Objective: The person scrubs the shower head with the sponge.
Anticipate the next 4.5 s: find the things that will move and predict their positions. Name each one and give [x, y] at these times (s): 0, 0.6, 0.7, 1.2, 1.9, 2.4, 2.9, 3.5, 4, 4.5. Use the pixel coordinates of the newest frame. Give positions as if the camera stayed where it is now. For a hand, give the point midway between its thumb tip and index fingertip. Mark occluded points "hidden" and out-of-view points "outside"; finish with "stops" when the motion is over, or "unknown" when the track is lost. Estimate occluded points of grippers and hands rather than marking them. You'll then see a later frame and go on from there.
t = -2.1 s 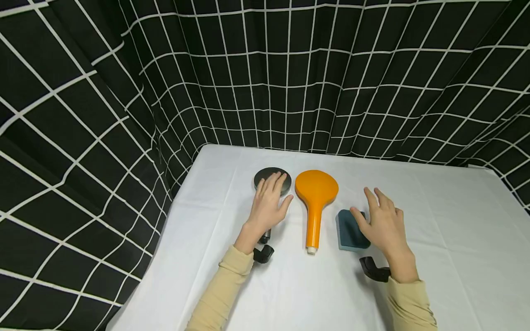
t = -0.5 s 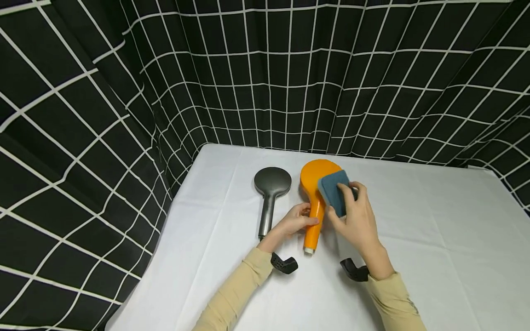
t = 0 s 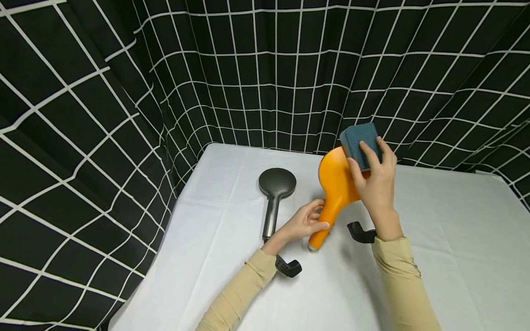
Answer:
orange shower head: [337, 188] [337, 189] [335, 189] [339, 187] [329, 189] [332, 186] [329, 178] [325, 182] stops
blue sponge: [361, 147] [330, 161] [350, 147] [315, 166] [338, 159] [362, 147] [315, 188] [340, 178] [373, 157] [352, 179]
left hand: [336, 216] [333, 212] [334, 213] [332, 212] [331, 211] [330, 210] stops
right hand: [357, 154] [333, 170] [350, 155] [320, 178] [341, 172] [361, 159] [326, 198] [345, 190] [371, 170] [353, 193]

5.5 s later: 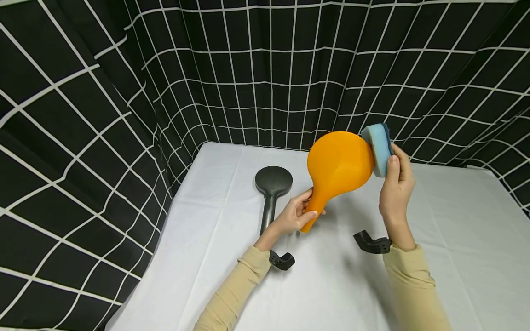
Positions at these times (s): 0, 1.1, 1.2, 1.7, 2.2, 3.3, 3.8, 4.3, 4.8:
orange shower head: [332, 177] [338, 180] [338, 179] [337, 187] [341, 188] [332, 191] [332, 190] [335, 188] [339, 178]
blue sponge: [378, 150] [388, 157] [383, 171] [367, 158] [389, 167] [338, 177] [350, 167] [355, 164] [392, 161]
right hand: [395, 151] [399, 156] [396, 163] [375, 161] [403, 162] [340, 185] [347, 176] [353, 171] [398, 164]

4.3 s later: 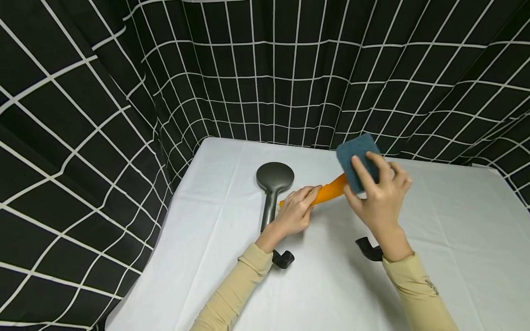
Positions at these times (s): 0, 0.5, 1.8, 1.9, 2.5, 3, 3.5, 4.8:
orange shower head: [338, 186] [342, 176] [336, 181] [338, 182] [335, 181] [336, 178] [335, 177] [329, 168]
blue sponge: [359, 162] [398, 159] [340, 171] [351, 163] [343, 169] [373, 155] [386, 151] [323, 179]
left hand: [322, 196] [325, 194] [331, 199] [333, 203] [329, 201] [328, 199] [330, 197] [320, 193]
right hand: [357, 169] [404, 163] [342, 182] [351, 173] [345, 178] [369, 164] [379, 158] [322, 193]

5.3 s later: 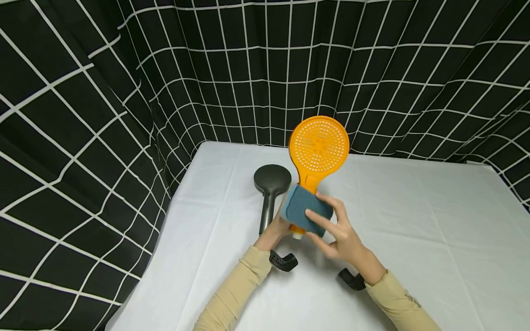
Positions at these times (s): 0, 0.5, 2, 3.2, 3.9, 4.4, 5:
orange shower head: [315, 165] hidden [315, 166] [306, 164] [305, 167] [305, 163] [304, 171]
blue sponge: [306, 211] [302, 224] [327, 187] [318, 190] [300, 226] [304, 195] [323, 167]
right hand: [313, 224] [309, 236] [330, 200] [323, 203] [306, 235] [309, 209] [323, 183]

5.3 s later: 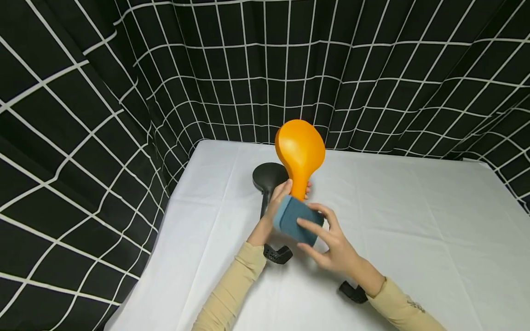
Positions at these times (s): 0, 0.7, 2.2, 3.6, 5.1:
orange shower head: [301, 165] [300, 164] [295, 168] [309, 167] [330, 190]
blue sponge: [298, 221] [305, 205] [300, 209] [312, 200] [347, 218]
left hand: [307, 182] [307, 185] [305, 184] [306, 187] [324, 201]
right hand: [305, 230] [311, 217] [308, 220] [320, 213] [351, 227]

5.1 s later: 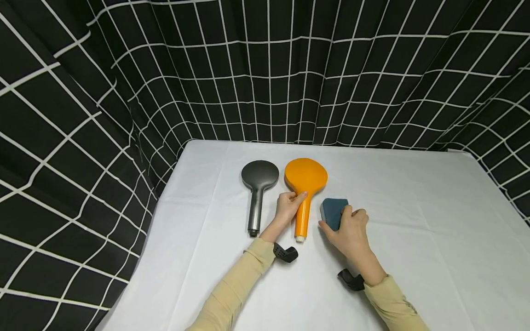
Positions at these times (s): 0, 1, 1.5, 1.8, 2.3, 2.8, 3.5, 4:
orange shower head: [306, 186] [287, 197] stops
dark gray shower head: [258, 185] [258, 185] [258, 184] [259, 184] [259, 180] [281, 181] [291, 180] [291, 174]
blue sponge: [334, 213] [333, 215] [333, 215] [333, 215] [327, 203] [286, 164] [283, 159] [266, 177]
left hand: [311, 197] [287, 187] [261, 202] [262, 200] [267, 198] [285, 202] stops
right hand: [337, 221] [339, 216] [337, 224] [338, 224] [331, 206] [291, 176] [289, 171] [276, 187]

